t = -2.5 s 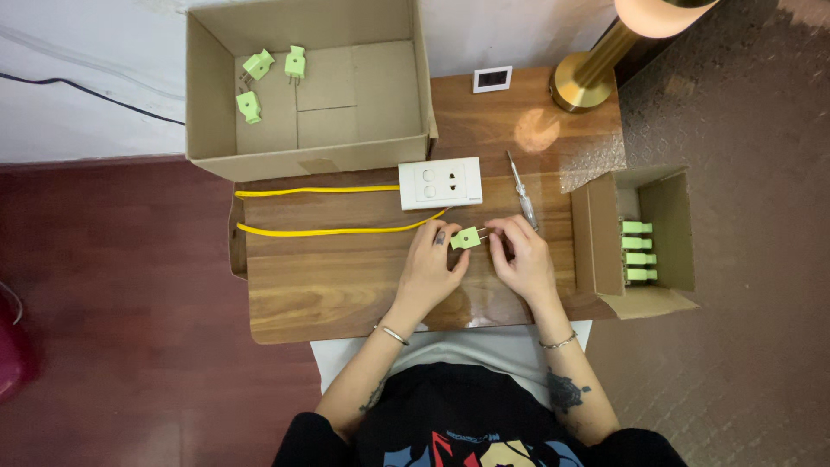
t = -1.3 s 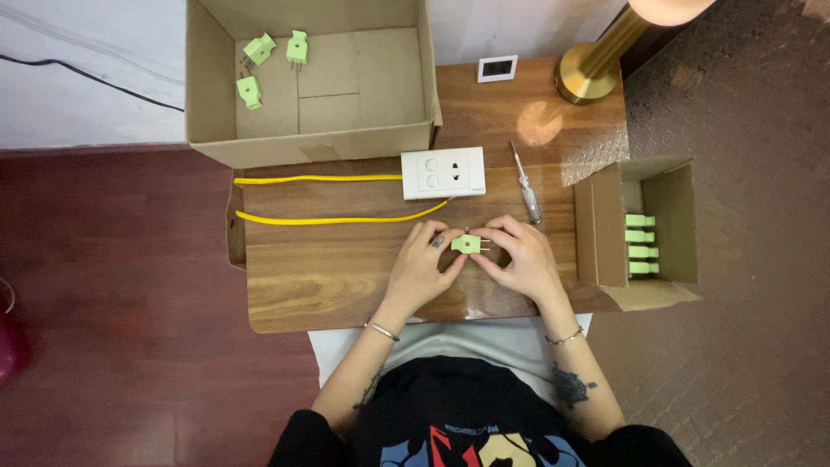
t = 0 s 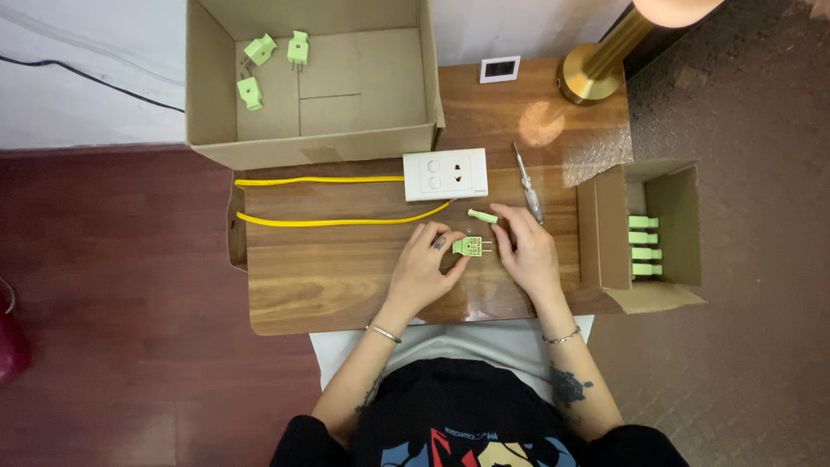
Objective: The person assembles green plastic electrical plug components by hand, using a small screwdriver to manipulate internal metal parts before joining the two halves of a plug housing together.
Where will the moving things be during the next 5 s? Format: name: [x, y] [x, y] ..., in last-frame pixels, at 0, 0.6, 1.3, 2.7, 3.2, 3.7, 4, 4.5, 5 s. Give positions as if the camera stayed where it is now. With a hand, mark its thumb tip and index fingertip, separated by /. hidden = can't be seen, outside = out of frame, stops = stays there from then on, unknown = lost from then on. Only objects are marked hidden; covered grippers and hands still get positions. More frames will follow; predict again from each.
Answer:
right hand: [495, 227]/[490, 207] [494, 228]/[483, 213] [493, 230]/[481, 223] [492, 242]/[491, 239] [492, 241]/[492, 241] [501, 235]/[501, 235] [502, 233]/[502, 233] [490, 253]/[491, 247] [491, 252]/[493, 251]

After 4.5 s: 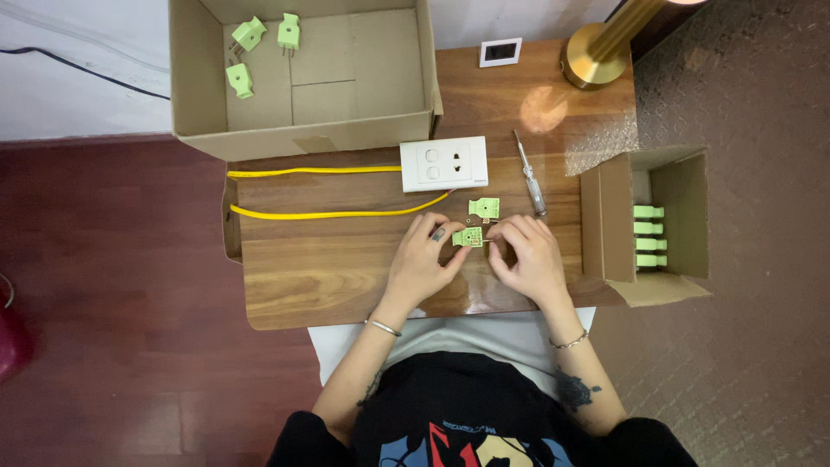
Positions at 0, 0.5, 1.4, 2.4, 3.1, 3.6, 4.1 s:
yellow cable: [337, 214] [337, 214] [337, 215] [331, 228] stops
left hand: [464, 249]/[462, 230] [466, 248]/[462, 229] [447, 229]/[450, 218] [433, 236]/[436, 234] [442, 243]/[444, 246] [449, 243]/[450, 242] [450, 242]/[450, 242]

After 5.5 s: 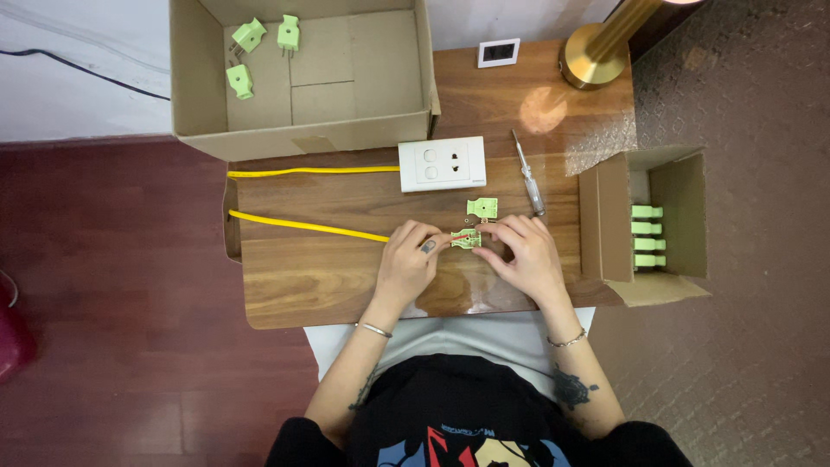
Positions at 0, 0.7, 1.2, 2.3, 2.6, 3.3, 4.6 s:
right hand: [476, 251]/[477, 231] [493, 233]/[493, 231] [484, 242]/[484, 242] [503, 224]/[503, 223] [499, 227]/[498, 227] [490, 233]/[490, 230] [482, 239]/[479, 231]

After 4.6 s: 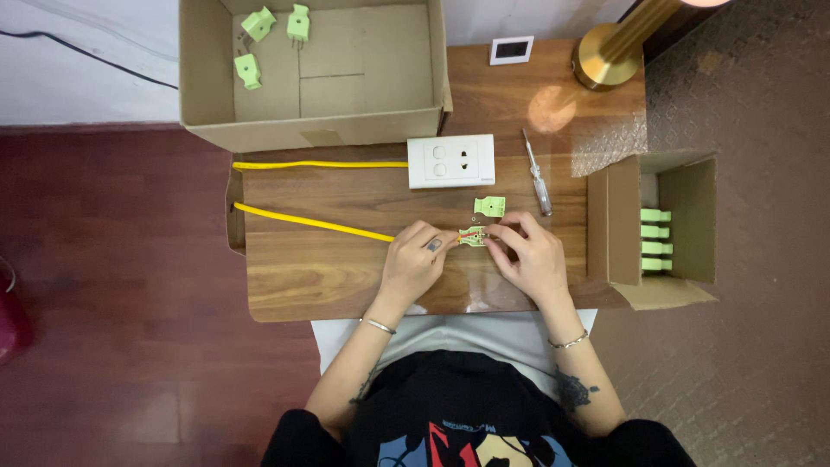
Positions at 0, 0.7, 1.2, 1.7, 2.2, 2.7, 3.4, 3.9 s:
green plug housing cover: [490, 206] [492, 208] [496, 208] [502, 209] [502, 209] [491, 224] [475, 239] [477, 240]
right hand: [489, 239]/[487, 231] [504, 224]/[502, 210] [502, 223]/[503, 210] [512, 220]/[507, 202] [504, 222]/[512, 198] [493, 236]/[495, 213] [479, 250]/[478, 229] [478, 252]/[477, 231]

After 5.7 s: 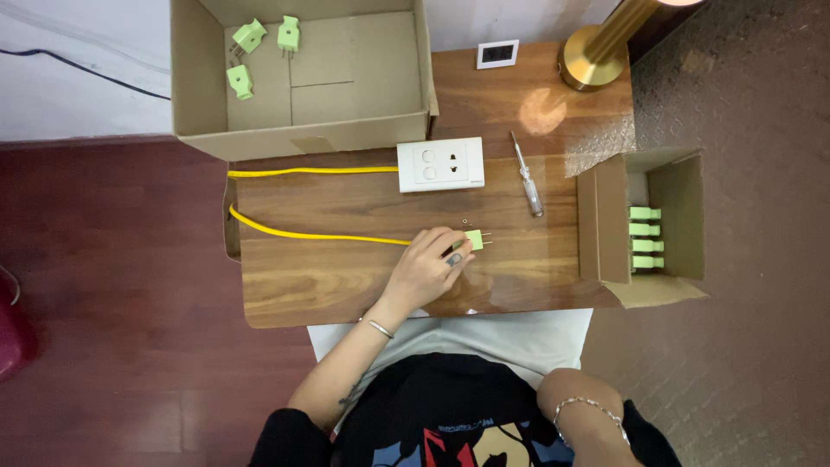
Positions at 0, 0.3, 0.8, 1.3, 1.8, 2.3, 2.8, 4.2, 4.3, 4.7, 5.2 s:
left hand: [467, 253]/[470, 247] [467, 251]/[468, 245] [468, 251]/[464, 231] [468, 252]/[466, 235] [447, 227]/[463, 224] [442, 227]/[445, 222] [442, 226]/[440, 223] [463, 253]/[462, 245] stops
right hand: [620, 464]/[601, 442] [521, 286]/[507, 274] [473, 247]/[472, 232] stops

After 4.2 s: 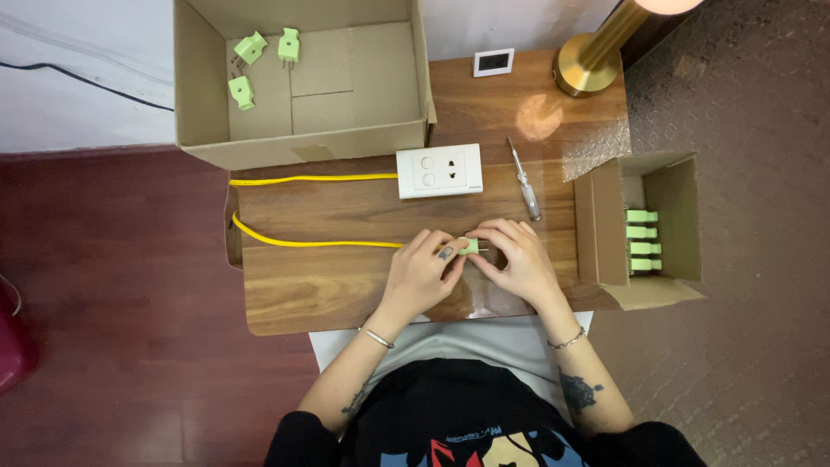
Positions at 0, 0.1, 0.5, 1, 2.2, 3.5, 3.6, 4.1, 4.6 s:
right hand: [470, 256]/[470, 238] [469, 255]/[470, 238] [468, 256]/[469, 237] [468, 257]/[469, 238] [468, 256]/[469, 237] [468, 254]/[469, 237] [468, 255]/[469, 238] [479, 245]/[475, 234] [522, 178]/[513, 162]

